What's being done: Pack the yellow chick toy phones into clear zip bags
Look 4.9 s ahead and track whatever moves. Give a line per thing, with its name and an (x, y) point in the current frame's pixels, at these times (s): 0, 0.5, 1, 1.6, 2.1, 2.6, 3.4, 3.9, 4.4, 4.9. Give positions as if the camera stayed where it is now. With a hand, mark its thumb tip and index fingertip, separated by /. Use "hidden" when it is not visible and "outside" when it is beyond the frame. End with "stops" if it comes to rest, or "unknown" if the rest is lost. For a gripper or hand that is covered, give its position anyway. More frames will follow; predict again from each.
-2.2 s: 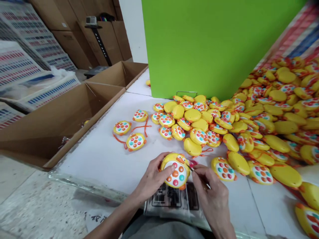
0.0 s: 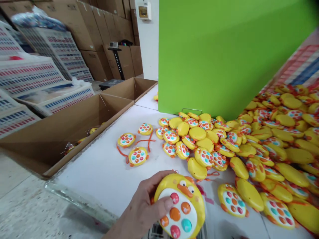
yellow chick toy phone: (179, 208) (171, 200) (175, 222) outside outside (123, 174) (128, 165) stops
yellow chick toy phone: (233, 200) (233, 200) (233, 200) (233, 200) (233, 200) (233, 200) (221, 198) (208, 205) (216, 201) (203, 193)
left hand: (171, 201)/(174, 178) (170, 196)/(171, 177) (175, 237)/(174, 196) outside outside (119, 180)/(116, 172) (206, 211)/(202, 199) (204, 204)/(201, 186) (215, 210)/(206, 178) (199, 194)/(197, 174)

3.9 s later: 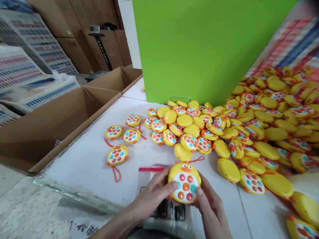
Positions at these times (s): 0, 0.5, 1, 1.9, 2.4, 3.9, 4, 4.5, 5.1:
yellow chick toy phone: (184, 183) (187, 178) (180, 173) (137, 149) stops
yellow chick toy phone: (189, 143) (189, 143) (189, 143) (189, 143) (184, 143) (132, 145) (125, 138) (105, 145) (105, 145)
yellow chick toy phone: (182, 153) (182, 153) (182, 153) (182, 153) (182, 153) (182, 153) (181, 154) (186, 157) (175, 171)
left hand: (178, 183)/(180, 168) (182, 186)/(182, 160) (175, 174)/(177, 158) (133, 148)/(135, 146) (153, 155)/(159, 154) (127, 147)/(131, 144) (122, 146)/(128, 144) (164, 161)/(167, 159) (167, 167)/(169, 160)
right hand: (198, 188)/(193, 171) (197, 184)/(198, 167) (193, 181)/(189, 169) (192, 160)/(198, 151) (177, 147)/(185, 132) (177, 161)/(185, 148) (175, 159)/(182, 145) (192, 156)/(185, 153) (176, 166)/(176, 159)

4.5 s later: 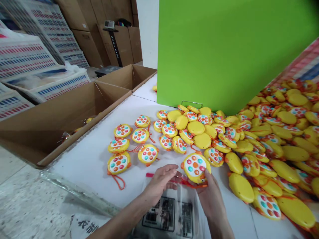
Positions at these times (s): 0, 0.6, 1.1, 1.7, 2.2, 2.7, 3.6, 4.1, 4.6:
yellow chick toy phone: (196, 167) (187, 183) (186, 193) (186, 192) (179, 180) (156, 162) (132, 145) stops
yellow chick toy phone: (179, 145) (179, 145) (179, 145) (179, 145) (179, 145) (179, 145) (180, 170) (179, 176) (175, 185)
left hand: (176, 170)/(179, 168) (181, 178)/(182, 170) (182, 194)/(184, 179) (185, 199)/(186, 180) (179, 185)/(177, 167) (154, 164)/(153, 158) (176, 165)/(177, 159) (177, 187)/(173, 164) (176, 189)/(173, 177)
right hand: (206, 168)/(198, 163) (191, 179)/(189, 170) (190, 183)/(186, 177) (190, 180)/(185, 175) (189, 184)/(192, 166) (190, 168)/(193, 158) (188, 181)/(180, 170) (188, 179)/(188, 168) (180, 187)/(183, 171)

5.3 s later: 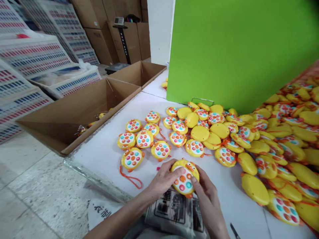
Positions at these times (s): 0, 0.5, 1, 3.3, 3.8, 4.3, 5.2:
yellow chick toy phone: (185, 177) (186, 178) (182, 178) hidden hidden (207, 226) (148, 189)
right hand: (194, 177)/(193, 164) (192, 182)/(196, 166) (193, 185)/(193, 167) unknown

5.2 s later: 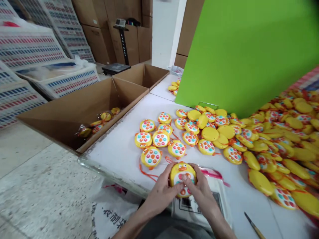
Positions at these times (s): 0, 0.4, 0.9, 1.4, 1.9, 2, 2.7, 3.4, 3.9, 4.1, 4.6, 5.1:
yellow chick toy phone: (183, 179) (230, 188) (291, 207) (258, 187) (259, 193) (261, 196) (213, 172) (205, 166) (202, 162) (202, 164) (206, 165) (308, 214)
left hand: (184, 182)/(179, 163) (221, 183)/(231, 196) (255, 196)/(256, 206) (268, 182)/(257, 181) (274, 199)/(257, 181) (273, 200)/(257, 183) (219, 172)/(209, 162) (206, 162)/(199, 154) (204, 160)/(198, 151) (204, 159)/(198, 151) (210, 160)/(204, 153) (226, 170)/(223, 171)
right hand: (184, 175)/(186, 166) (234, 191)/(238, 170) (286, 209)/(283, 191) (272, 190)/(254, 181) (269, 192)/(257, 182) (263, 189)/(253, 182) (227, 172)/(215, 163) (212, 160)/(206, 156) (208, 160)/(203, 154) (208, 161)/(204, 155) (204, 178)/(209, 155) (281, 208)/(312, 203)

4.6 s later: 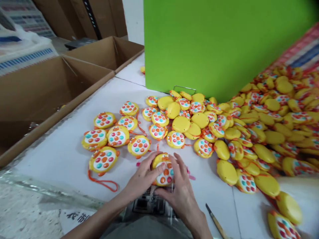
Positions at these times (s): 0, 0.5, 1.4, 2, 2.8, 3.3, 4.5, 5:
yellow chick toy phone: (163, 170) (263, 211) (179, 184) (169, 179) (163, 176) (162, 176) hidden (241, 203)
left hand: (166, 166)/(165, 154) (183, 176)/(183, 174) (179, 182)/(181, 171) (171, 187)/(169, 161) (163, 190)/(162, 158) (162, 176)/(164, 161) (182, 183)/(186, 191) (186, 196)/(187, 200)
right hand: (159, 186)/(169, 157) (239, 207)/(270, 199) (185, 179)/(183, 169) (177, 176)/(176, 164) (172, 178)/(175, 162) (169, 178)/(173, 163) unknown

